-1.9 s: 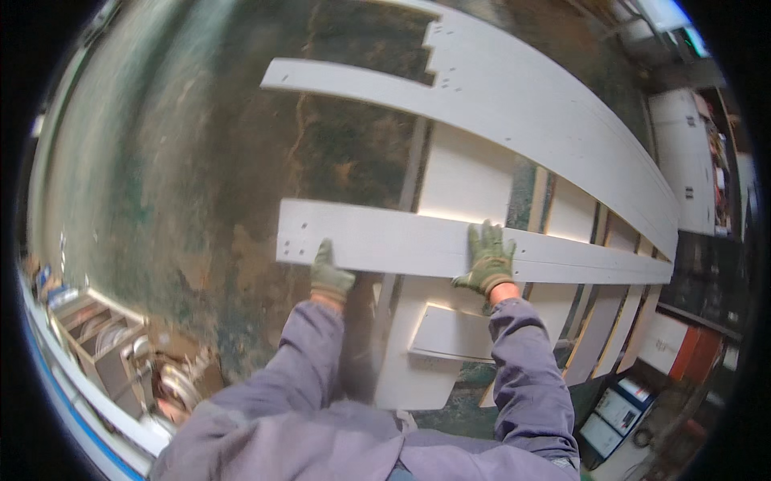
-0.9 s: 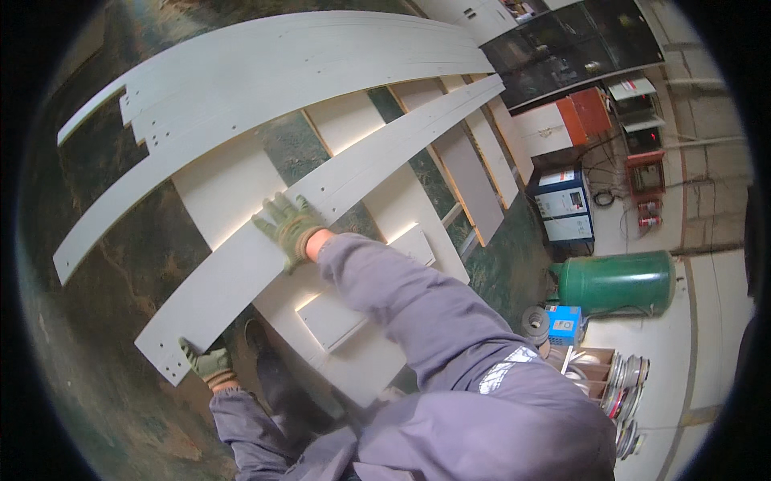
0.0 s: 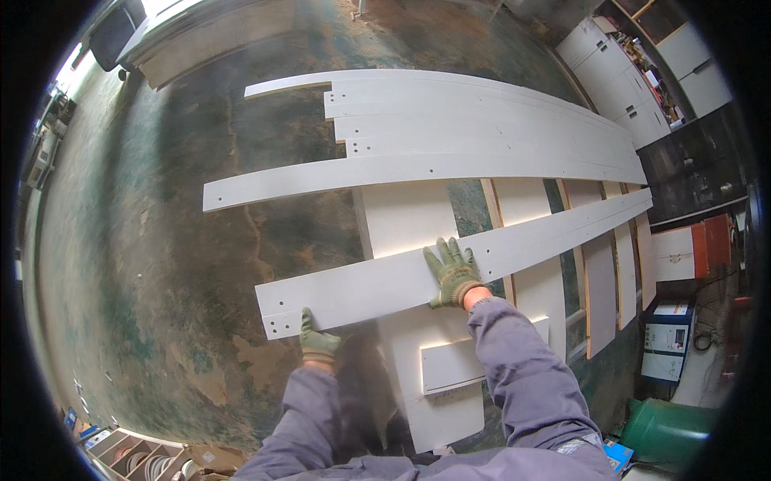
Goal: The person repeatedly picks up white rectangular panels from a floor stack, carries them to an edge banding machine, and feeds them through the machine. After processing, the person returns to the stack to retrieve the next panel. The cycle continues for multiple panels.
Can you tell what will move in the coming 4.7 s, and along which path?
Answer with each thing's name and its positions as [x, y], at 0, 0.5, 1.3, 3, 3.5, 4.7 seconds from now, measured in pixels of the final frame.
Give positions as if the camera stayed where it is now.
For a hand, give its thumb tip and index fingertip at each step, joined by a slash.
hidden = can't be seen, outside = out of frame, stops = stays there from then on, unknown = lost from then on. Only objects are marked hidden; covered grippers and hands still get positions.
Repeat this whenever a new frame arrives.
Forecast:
long narrow white panel: [446, 75] [446, 75] [450, 71] [579, 218] [534, 290] [561, 256]
long white panel with single end hole: [470, 250] [472, 244] [483, 249] [483, 249] [483, 249] [525, 257]
left hand: [305, 308]/[317, 298] [318, 331]/[328, 332] [322, 90]/[309, 96] [248, 349]/[238, 332] [315, 367]/[306, 343] [322, 316]/[310, 279]
right hand: [435, 304]/[427, 249] [428, 301]/[428, 245] [407, 288]/[421, 261] [459, 231]/[451, 230] [488, 282]/[484, 287] [479, 329]/[493, 314]

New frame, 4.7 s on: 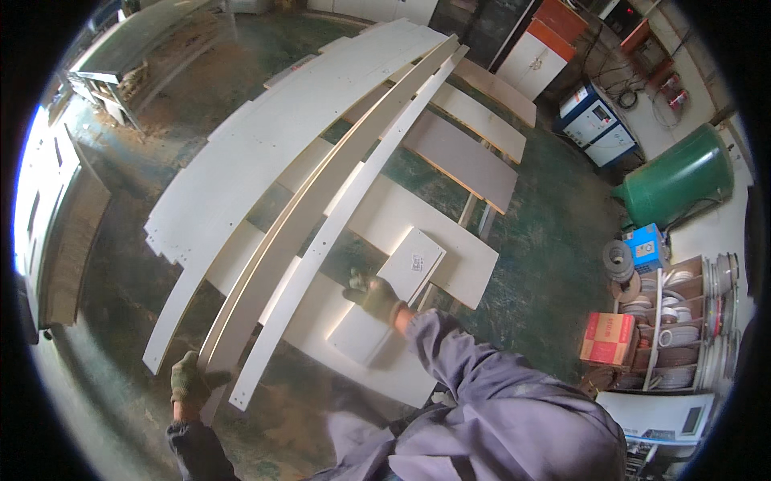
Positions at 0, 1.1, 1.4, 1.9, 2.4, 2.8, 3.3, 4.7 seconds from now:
long narrow white panel: [289, 216] outside outside outside outside outside outside outside
long white panel with single end hole: [299, 228] outside outside outside outside outside outside outside
left hand: [229, 379]/[208, 365] outside unknown
right hand: [341, 296]/[350, 272] [431, 452]/[374, 442] [487, 457]/[425, 473] [479, 418]/[433, 450] [490, 457]/outside outside outside outside

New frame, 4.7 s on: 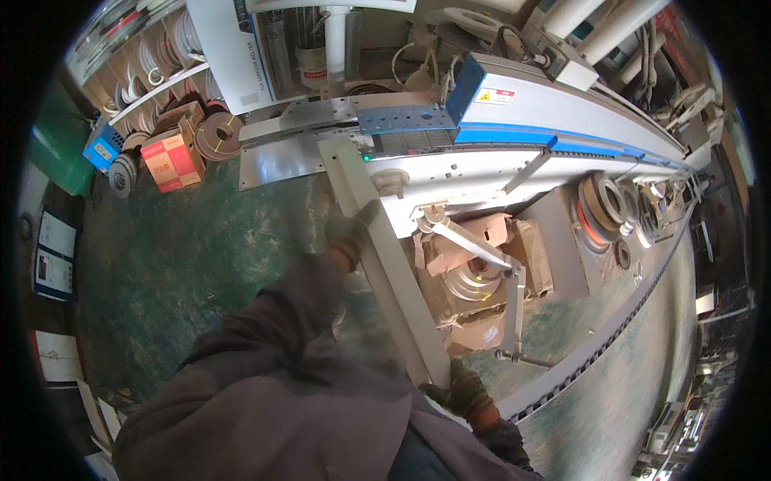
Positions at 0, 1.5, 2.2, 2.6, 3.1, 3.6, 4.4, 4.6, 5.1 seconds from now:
long narrow white panel: [422, 325] [419, 287] [413, 268] [406, 254] [408, 254] [409, 256] [413, 258] [413, 254] [419, 255]
long white panel with single end hole: [402, 331] [394, 293] [387, 272] [381, 259] [383, 260] [387, 261] [390, 264] stops
left hand: [374, 203]/[357, 194] [392, 204]/[377, 166] [367, 188]/[373, 195] [365, 187]/[374, 196] [367, 194]/[376, 202] [370, 199]/[378, 200] [375, 210]/[381, 207] [377, 201]/[384, 199] [382, 197]/[390, 196]
right hand: [421, 390]/[445, 364] [438, 332]/[443, 333] [425, 320]/[431, 320] [419, 314]/[428, 318] [422, 323]/[434, 331] [425, 329]/[436, 335] [427, 320]/[439, 332] [428, 319]/[442, 331] [437, 321]/[445, 333]

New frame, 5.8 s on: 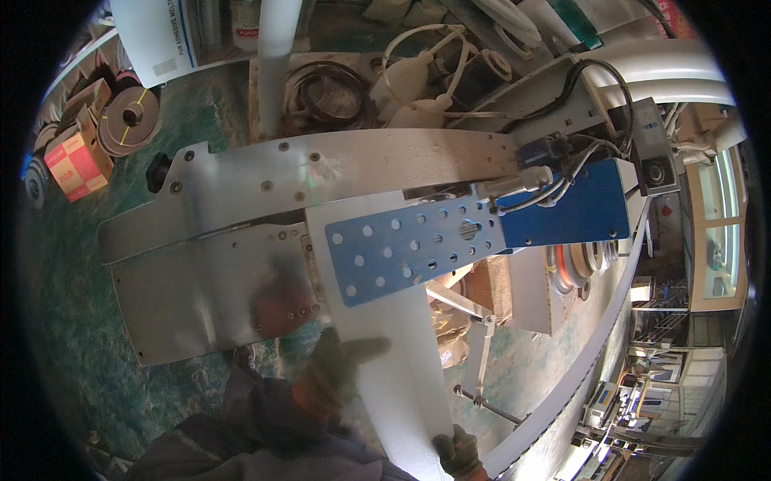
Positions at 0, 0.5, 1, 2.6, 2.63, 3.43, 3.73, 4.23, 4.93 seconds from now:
long narrow white panel: [422, 387] [429, 383] [440, 376] [594, 360] [596, 361] [608, 344] [611, 343] [613, 330] [642, 368]
long white panel with single end hole: [392, 394] [399, 392] [411, 385] [577, 368] [579, 368] [597, 346] [600, 347] [603, 332] [637, 369]
left hand: [383, 352]/[385, 328] [399, 347]/[400, 325] [417, 337]/[415, 312] [521, 237]/[520, 235] [522, 236]/[521, 233] [461, 342]/[451, 340] [408, 339]/[393, 336] [401, 329]/[390, 327] [410, 346]/[405, 343]
right hand: [434, 436]/[438, 433] [444, 430]/[448, 429] [453, 423]/[454, 420] [542, 333]/[539, 327] [543, 330]/[541, 321] [557, 311]/[585, 280] [569, 301]/[594, 272] [580, 279]/[602, 260] [504, 394]/[514, 381]

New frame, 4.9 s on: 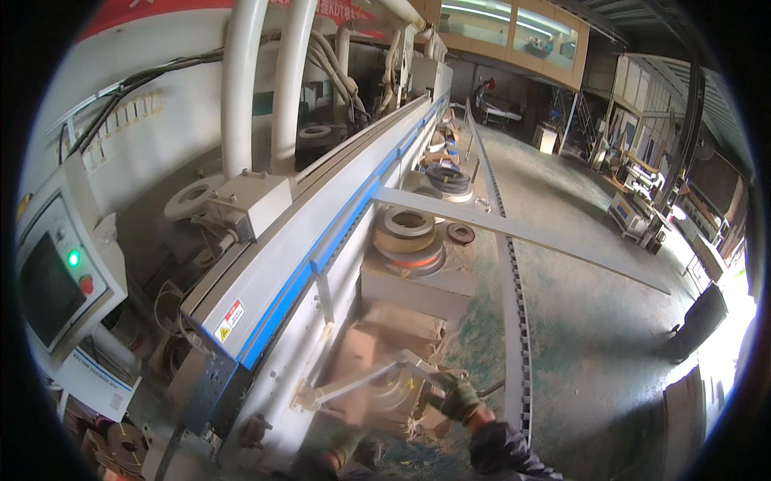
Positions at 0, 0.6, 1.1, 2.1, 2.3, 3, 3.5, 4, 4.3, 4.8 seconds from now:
left hand: [340, 433]/[341, 433] outside outside outside outside unknown
right hand: [424, 398]/[430, 380] outside outside unknown

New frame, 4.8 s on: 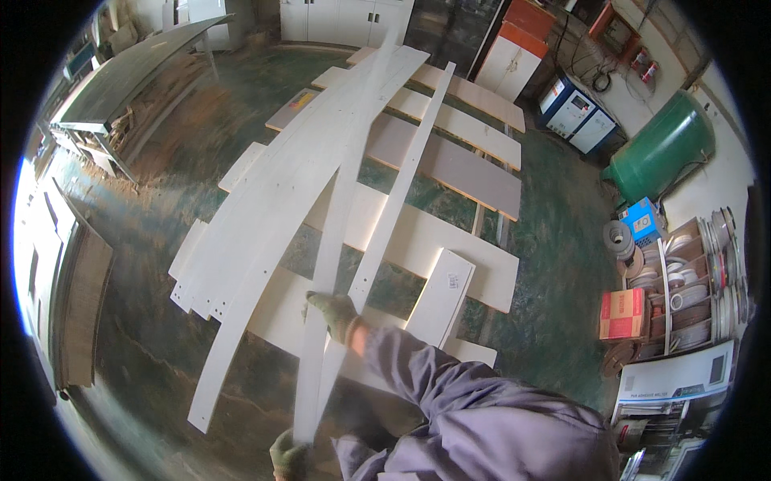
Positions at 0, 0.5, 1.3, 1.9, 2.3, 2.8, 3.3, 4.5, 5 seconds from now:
long white panel strip: [337, 216] [373, 266] [367, 284] [284, 269] [270, 284] [273, 276] [324, 253] [444, 370] [490, 429]
long white panel with drilled holes: [265, 257] [265, 257] [265, 257] [265, 257] [265, 257] [256, 276] [309, 246] [446, 370] [508, 443]
left hand: [303, 444]/[299, 431] [320, 448]/[316, 434] [301, 442]/[291, 430] [209, 413]/[196, 402] [199, 422]/[186, 412] [200, 417]/[190, 414] [225, 474]/[222, 469] outside outside
right hand: [308, 295]/[307, 298] [338, 315]/[343, 317] [328, 320]/[335, 318] [245, 302]/[249, 303] [239, 332]/[242, 335] [238, 335]/[250, 338] [290, 337]/[295, 341] [409, 450]/[392, 455] [542, 345]/[511, 353]

